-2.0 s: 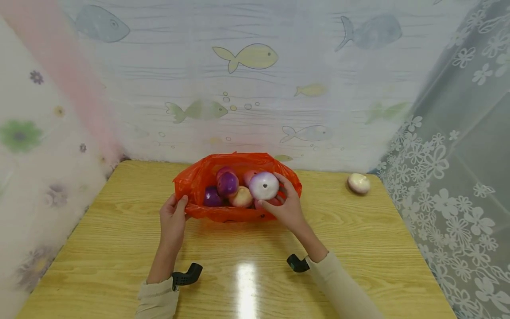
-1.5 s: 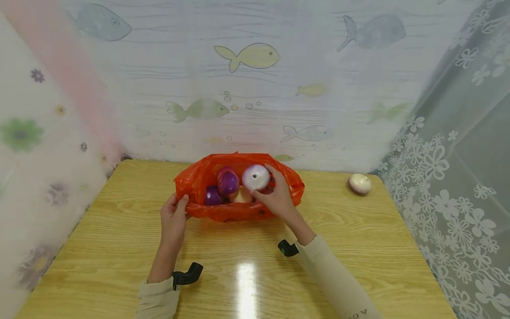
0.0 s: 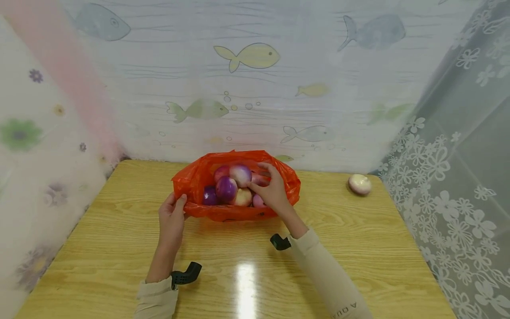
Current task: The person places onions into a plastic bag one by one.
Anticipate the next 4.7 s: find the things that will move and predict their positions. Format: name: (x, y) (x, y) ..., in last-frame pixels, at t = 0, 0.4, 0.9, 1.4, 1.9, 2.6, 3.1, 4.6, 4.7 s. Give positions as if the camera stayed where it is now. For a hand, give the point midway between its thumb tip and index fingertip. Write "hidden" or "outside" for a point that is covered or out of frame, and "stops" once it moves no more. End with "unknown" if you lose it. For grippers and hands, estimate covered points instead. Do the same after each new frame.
right hand: (250, 173) (254, 172) (270, 168) (298, 174) (330, 192) (359, 191) (365, 188) (359, 184) (359, 183)

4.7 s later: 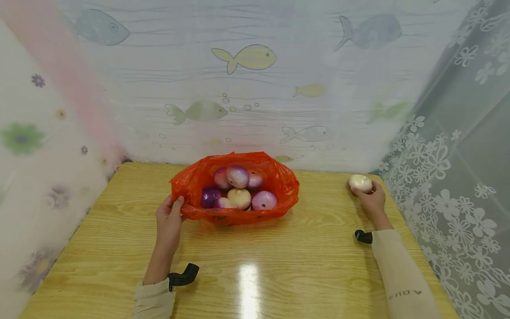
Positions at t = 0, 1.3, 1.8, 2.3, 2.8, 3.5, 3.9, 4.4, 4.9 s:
cream onion with purple base: (360, 183) (347, 187) (332, 189) (314, 191) (284, 200) (251, 195) (237, 188) (226, 182) (220, 179)
right hand: (360, 183) (347, 187) (334, 189) (316, 193) (285, 201) (251, 195) (238, 189) (227, 181) (220, 179)

